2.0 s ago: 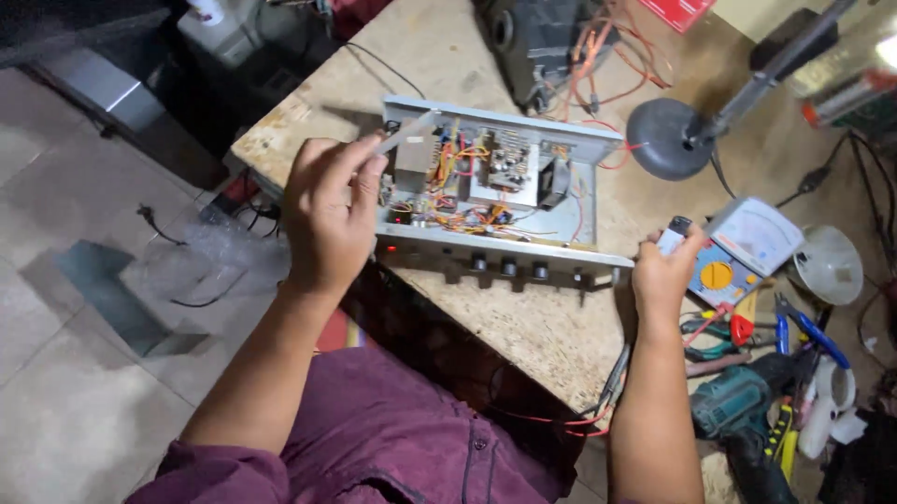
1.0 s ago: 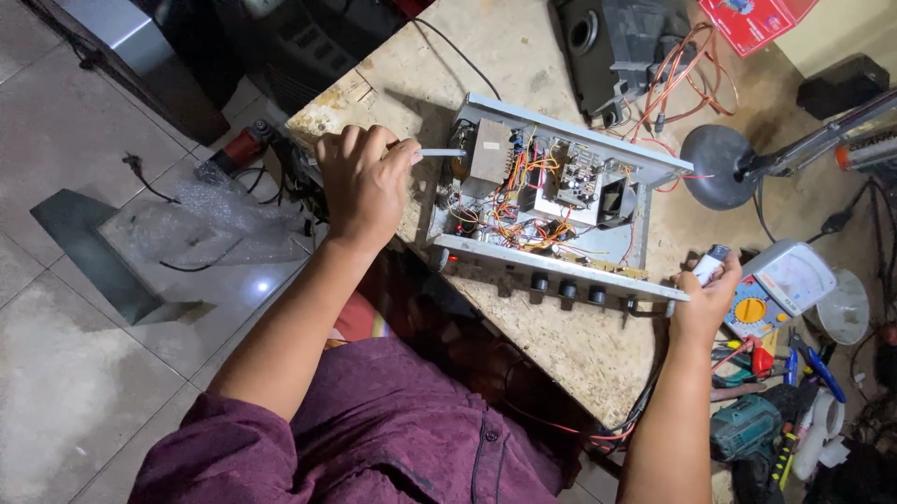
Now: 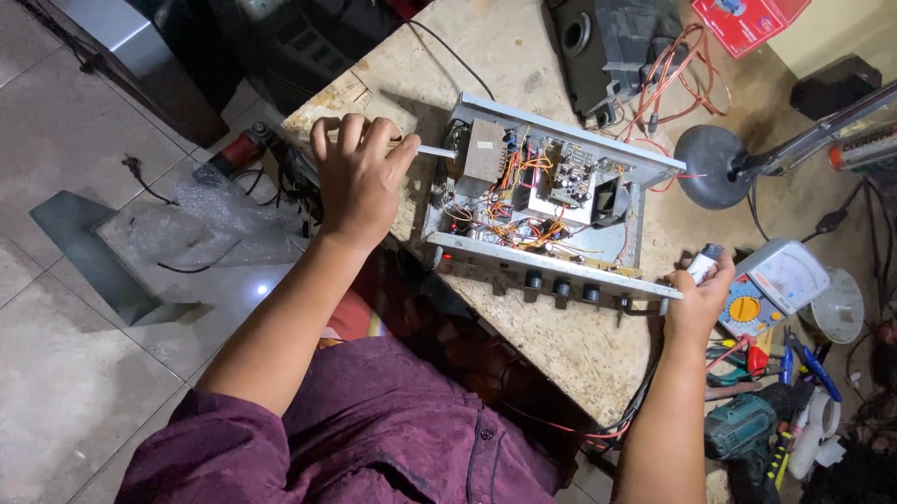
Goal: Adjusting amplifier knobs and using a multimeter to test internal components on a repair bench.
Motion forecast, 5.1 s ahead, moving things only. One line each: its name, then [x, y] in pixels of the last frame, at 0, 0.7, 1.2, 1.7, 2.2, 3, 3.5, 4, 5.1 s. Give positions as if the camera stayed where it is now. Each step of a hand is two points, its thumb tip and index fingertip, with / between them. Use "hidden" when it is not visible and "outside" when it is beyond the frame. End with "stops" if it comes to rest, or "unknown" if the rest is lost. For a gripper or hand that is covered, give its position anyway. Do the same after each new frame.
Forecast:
translucent hot glue stick: [429, 150] [428, 142] [430, 157] [544, 127] [742, 236] [729, 241] hidden hidden [742, 240]
white lighter with black top: [704, 263] [703, 264] [702, 263] [715, 265] [718, 273] [708, 266] [702, 223] [712, 247] [720, 268]
left hand: [406, 141]/[414, 141] [401, 135]/[409, 139] [403, 153]/[408, 153] [526, 140]/[529, 131] [724, 239]/[727, 229] [709, 237]/[714, 233] unknown
right hand: [681, 273]/[722, 249] [684, 272]/[722, 249] [678, 276]/[720, 253] [697, 269]/[706, 252] [757, 254]/[695, 267] [742, 253]/[689, 260] [704, 236]/[693, 215] [762, 259]/[714, 214] [747, 250]/[700, 274]

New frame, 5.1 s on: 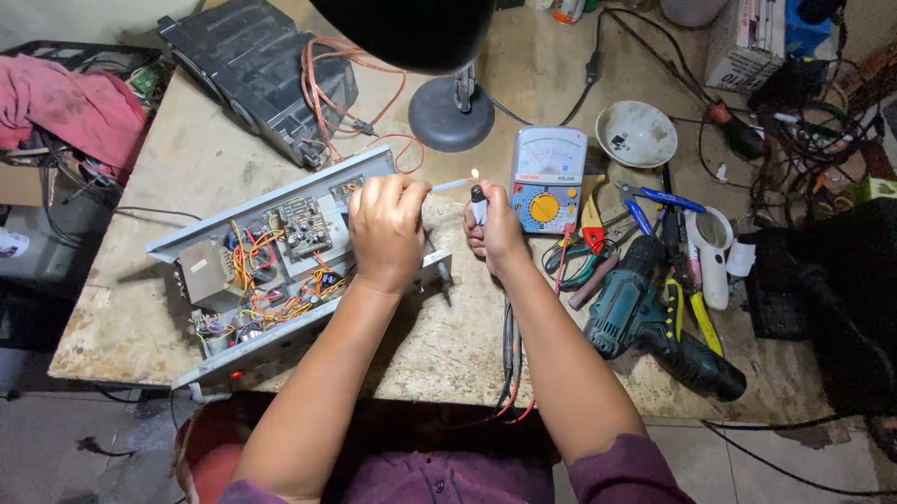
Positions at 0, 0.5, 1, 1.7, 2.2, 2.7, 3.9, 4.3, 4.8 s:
translucent hot glue stick: [443, 186] [443, 187] [442, 185] [442, 186] [443, 187] [441, 184] [443, 184] [402, 184] [72, 325]
white lighter with black top: [479, 207] [480, 207] [481, 206] [482, 206] [481, 207] [482, 207] [480, 205] [479, 203] [461, 213]
left hand: [421, 194]/[425, 193] [426, 192]/[425, 191] [424, 189]/[425, 189] [424, 190]/[428, 190] [420, 191]/[427, 192] [423, 189]/[424, 188] [423, 189]/[427, 185] [378, 201]/[381, 188] [52, 360]/[74, 342]
right hand: [484, 178]/[470, 224] [485, 178]/[469, 222] [487, 179]/[470, 222] [489, 178]/[471, 222] [489, 179]/[470, 222] [489, 178]/[470, 222] [496, 174]/[466, 223] [519, 173]/[461, 212] [491, 184]/[449, 218]

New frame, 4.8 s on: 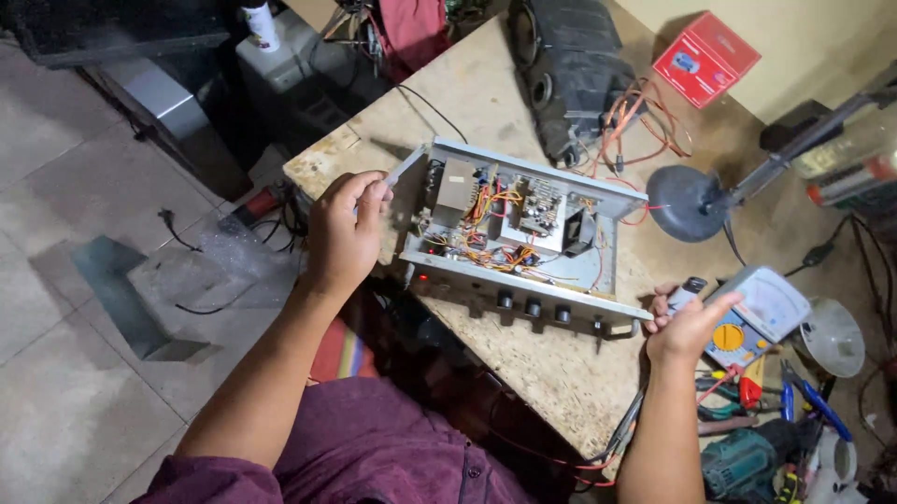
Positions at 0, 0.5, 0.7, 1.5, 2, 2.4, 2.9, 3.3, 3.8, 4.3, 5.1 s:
left hand: [375, 182]/[387, 179] [361, 171]/[376, 155] [376, 156]/[372, 172] [397, 160]/[382, 169] [389, 158]/[383, 158] [384, 159]/[395, 154] [388, 155]/[377, 167] [384, 168]/[381, 167] [389, 157]/[376, 170] [390, 154]/[376, 160] [390, 176]/[399, 169]

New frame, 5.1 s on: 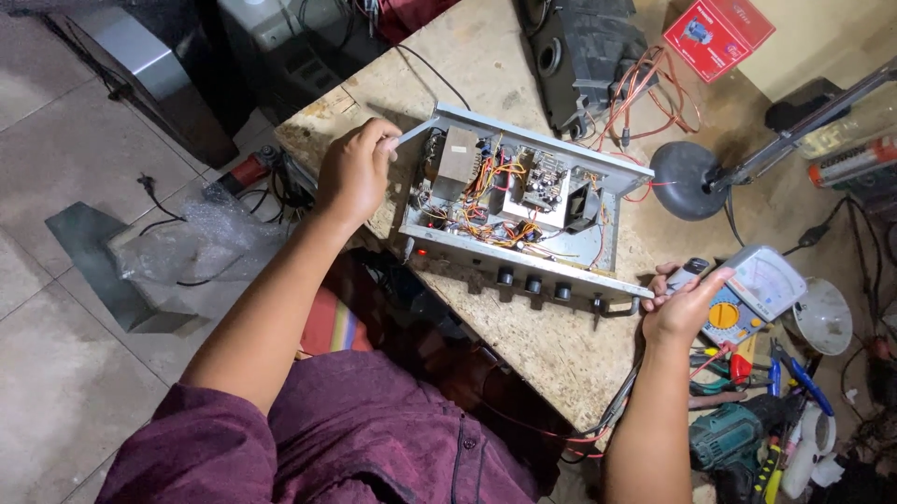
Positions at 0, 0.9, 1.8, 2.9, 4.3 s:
translucent hot glue stick: [408, 136] [484, 106] [479, 80] [258, 42] [274, 62]
left hand: [388, 146]/[398, 138] [474, 129]/[467, 113] [478, 101]/[469, 95] [246, 66]/[246, 62] [272, 63]/[274, 63]
right hand: [733, 272]/[662, 268] [734, 272]/[668, 269] [739, 272]/[671, 268] [732, 270]/[668, 268] [710, 259]/[664, 260]

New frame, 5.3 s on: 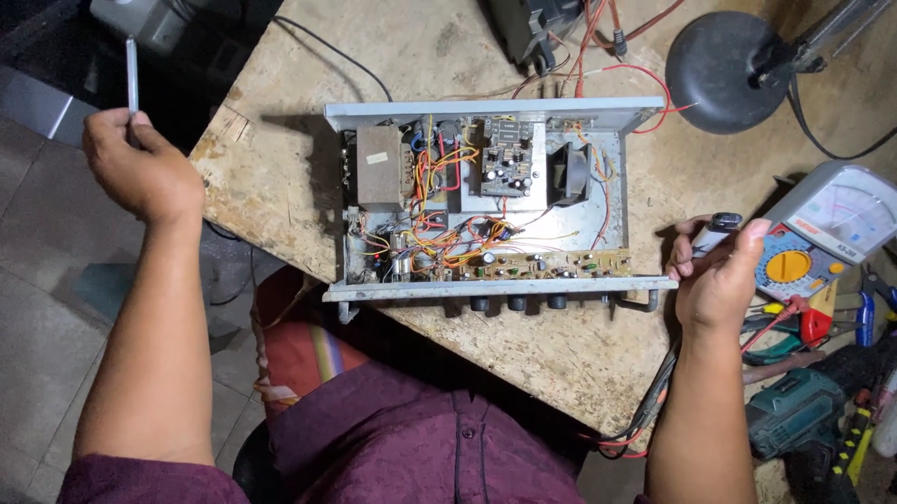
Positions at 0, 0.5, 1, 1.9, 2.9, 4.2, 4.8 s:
white lighter with black top: [712, 235] [725, 225] [725, 221] [722, 218] [664, 242] [656, 254] [658, 252]
right hand: [766, 227]/[687, 231] [743, 229]/[716, 225] [703, 225]/[703, 227] [702, 220]/[709, 228] [667, 241]/[677, 233] [675, 240]/[680, 236] [678, 240]/[681, 237]

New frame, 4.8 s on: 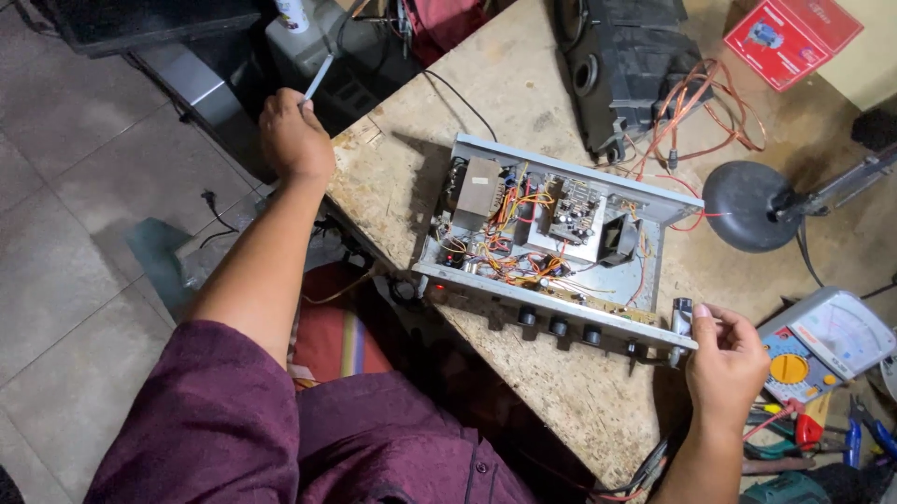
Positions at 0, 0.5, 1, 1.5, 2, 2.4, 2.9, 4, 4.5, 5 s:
right hand: [702, 310]/[703, 311] [701, 309]/[703, 309] [704, 309]/[706, 309] [700, 309]/[702, 309] [702, 310]/[704, 309] [786, 330]/[789, 334] [542, 362]/[527, 354] [576, 327]/[556, 333] [573, 329]/[549, 336] [572, 331]/[549, 336]

